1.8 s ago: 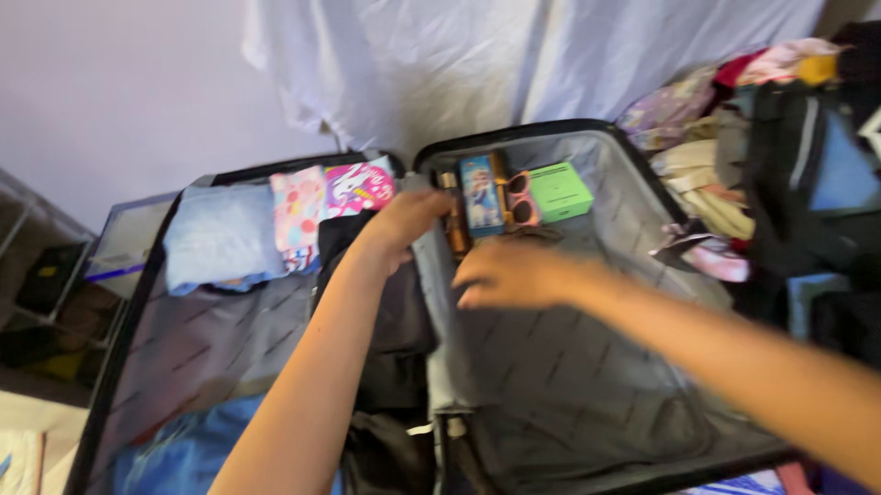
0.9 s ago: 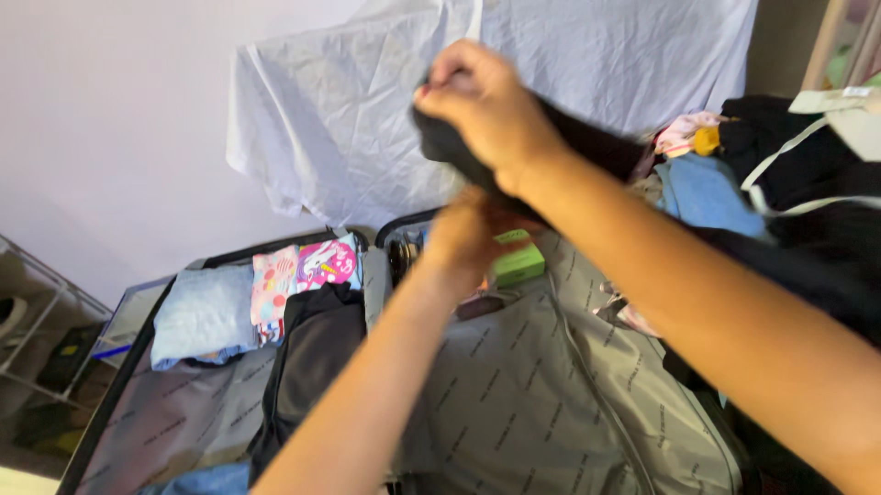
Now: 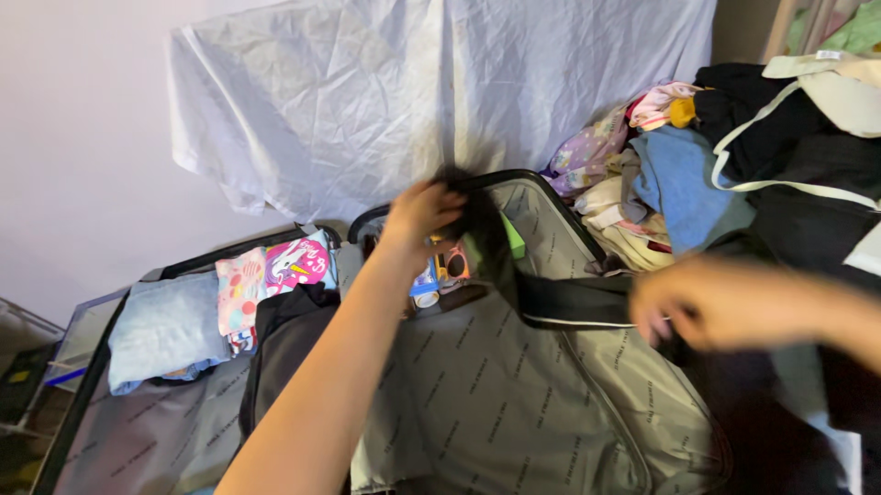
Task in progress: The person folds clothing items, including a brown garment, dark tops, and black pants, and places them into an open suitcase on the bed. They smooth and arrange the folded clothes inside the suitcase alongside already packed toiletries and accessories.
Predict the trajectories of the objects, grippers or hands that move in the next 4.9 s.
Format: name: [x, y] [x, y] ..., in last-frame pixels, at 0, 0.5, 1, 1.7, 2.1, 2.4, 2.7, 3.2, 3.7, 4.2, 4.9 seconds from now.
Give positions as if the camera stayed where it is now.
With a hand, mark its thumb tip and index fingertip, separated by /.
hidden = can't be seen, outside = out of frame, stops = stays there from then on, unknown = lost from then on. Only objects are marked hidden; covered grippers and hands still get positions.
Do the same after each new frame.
dark brown top: [743, 406] [520, 275] [497, 311] [505, 261] [464, 298] [465, 267] [456, 247] [439, 343] [494, 261] [463, 323] [451, 345]
black garment with white piping: [674, 282] [711, 274] stops
left hand: [440, 185]/[449, 184] [464, 268]/[457, 268] [478, 268]/[475, 257] [476, 269]/[472, 233] [454, 261]/[453, 240] [410, 223]/[379, 231] [365, 253]/[356, 231] [459, 244]/[462, 214] [456, 273]/[447, 248] [429, 254]/[435, 255] [430, 254]/[436, 243]
right hand: [679, 329]/[659, 337] [537, 131]/[535, 108] [496, 250]/[466, 212] [524, 228]/[522, 207] [545, 182]/[545, 167] [520, 158]/[523, 148] [521, 134]/[519, 129] [464, 284]/[437, 219] [506, 141]/[490, 128] [452, 288]/[471, 235] [457, 290]/[457, 270]

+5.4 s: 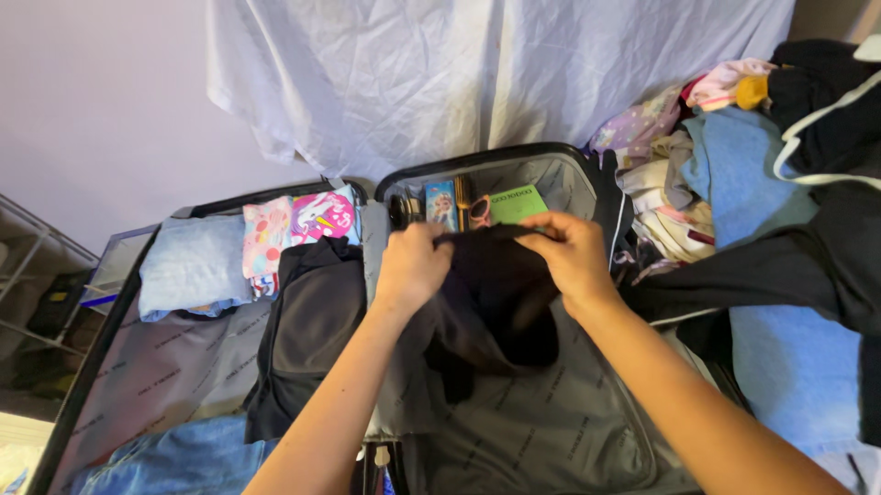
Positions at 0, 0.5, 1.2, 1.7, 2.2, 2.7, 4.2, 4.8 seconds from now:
dark brown top: [491, 302] [479, 284] [481, 263] [524, 283] [494, 272] [503, 324] [487, 292] [512, 244]
left hand: [450, 242]/[453, 232] [628, 285]/[647, 287] [395, 177]/[397, 166] [471, 241]/[457, 242] [455, 226]/[445, 232] [497, 249]/[511, 237] [407, 208]/[414, 193] [507, 254]/[517, 247]
right hand: [524, 234]/[522, 223] [515, 264]/[499, 258] [548, 219]/[521, 212] [534, 229]/[532, 210] [543, 237]/[545, 180] [487, 289]/[470, 159] [547, 299]/[511, 253] [524, 225]/[500, 149]

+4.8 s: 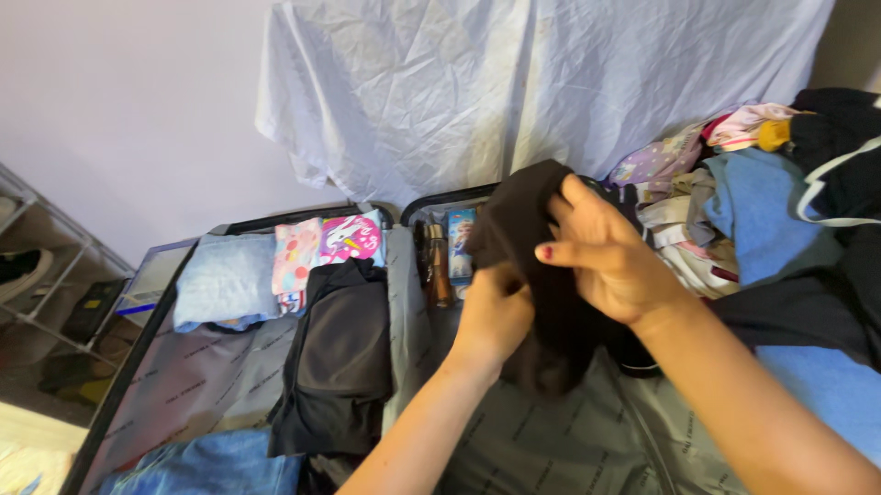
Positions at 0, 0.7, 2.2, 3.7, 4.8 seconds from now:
dark brown top: [537, 275] [501, 287] [561, 267] [542, 270] [556, 281]
left hand: [531, 284]/[541, 278] [485, 207]/[491, 202] [528, 274]/[564, 301] [394, 230]/[392, 233] [392, 232]/[414, 231]
right hand: [551, 258]/[529, 185] [544, 257]/[541, 205] [624, 123]/[603, 130] [683, 53]/[632, 66] [760, 65]/[753, 38]

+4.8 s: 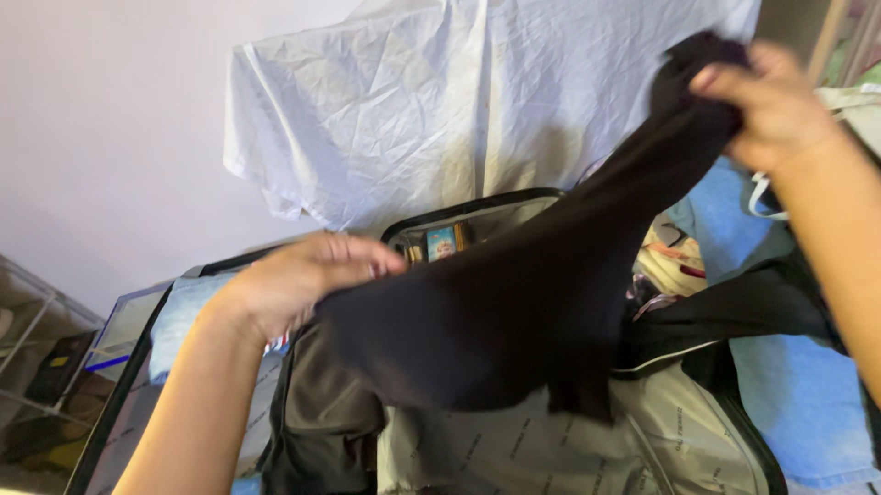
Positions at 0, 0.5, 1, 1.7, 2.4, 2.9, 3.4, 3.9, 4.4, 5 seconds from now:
dark brown top: [537, 296] [591, 220] [559, 274] [555, 176] [543, 395] [536, 386] [553, 427] [551, 380] [547, 403] [513, 347]
left hand: [372, 262]/[394, 259] [379, 249]/[362, 252] [371, 287]/[366, 279] [375, 243]/[379, 230] [426, 440]/[437, 437] [467, 449]/[464, 407] [454, 422]/[450, 388] [433, 396]/[439, 391] [470, 403]/[439, 389] [499, 315]/[505, 312]
right hand: [702, 78]/[693, 53] [789, 35]/[777, 32] unknown

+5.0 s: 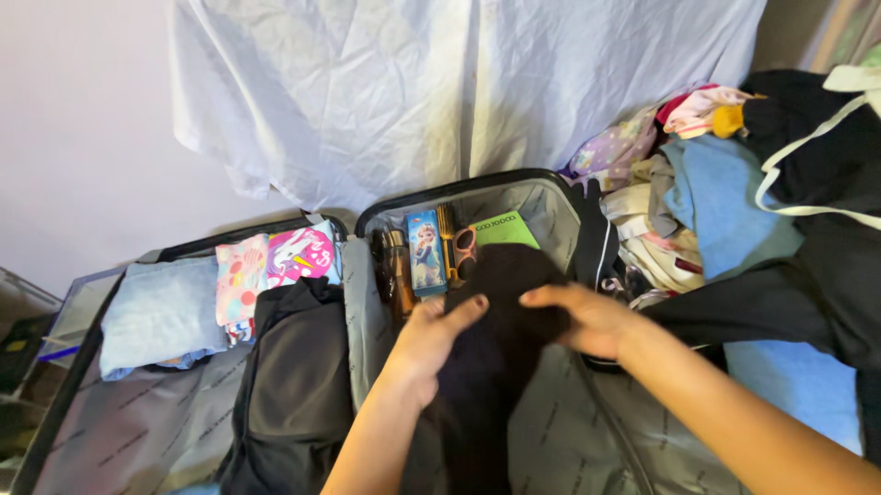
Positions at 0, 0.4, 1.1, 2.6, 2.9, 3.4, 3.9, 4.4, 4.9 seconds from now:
dark brown top: [496, 344] [481, 266] [489, 338] outside outside outside stops
black garment with white piping: [757, 302] [757, 302] [757, 302] [757, 302] [757, 302] [757, 302] [757, 302] [777, 302] [743, 310]
white bra: [860, 85] [860, 85] [860, 85] [860, 85] [860, 85] [860, 85] [860, 85] [860, 85] outside
left hand: [481, 309]/[488, 304] [462, 277]/[462, 270] [457, 379]/[461, 373] outside outside/[343, 482] [324, 458]/[313, 449] [370, 277]/[369, 271] [492, 259]/[495, 240] [559, 196]/[562, 175]
right hand: [532, 293]/[515, 285] [513, 269]/[504, 247] [539, 364]/[543, 361] [318, 458]/[287, 422] [370, 443]/[314, 399] [356, 456]/[321, 406] [531, 305]/[514, 262] [576, 293]/[574, 292] [822, 150]/[874, 113]

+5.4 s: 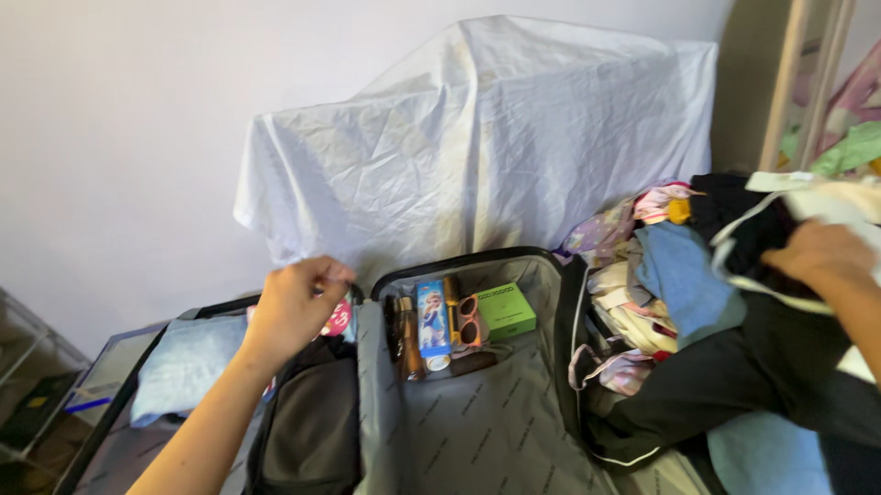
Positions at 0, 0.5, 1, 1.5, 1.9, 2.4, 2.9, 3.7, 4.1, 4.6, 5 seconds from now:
white bra: [833, 220] [787, 202] [498, 300] [432, 351] [356, 354] [198, 340] [139, 348] [123, 373] [148, 384] [243, 432] [240, 428]
left hand: [345, 279]/[349, 272] [401, 303]/[406, 300] [483, 292]/[489, 282] [432, 355]/[435, 309] [385, 339]/[387, 305] [276, 321]/[263, 280] [193, 338]/[196, 315] [182, 400]/[205, 353] [190, 392]/[213, 382] [270, 442]/[278, 439] [264, 444]/[231, 427]
right hand: [753, 263]/[799, 243] [701, 216]/[740, 176] [516, 413]/[493, 332] [466, 340]/[461, 312] [420, 359]/[417, 288] [298, 332]/[296, 288] [268, 390]/[255, 397] [255, 349]/[239, 353] [246, 392]/[243, 352] [289, 441]/[296, 393] [289, 453]/[293, 405]

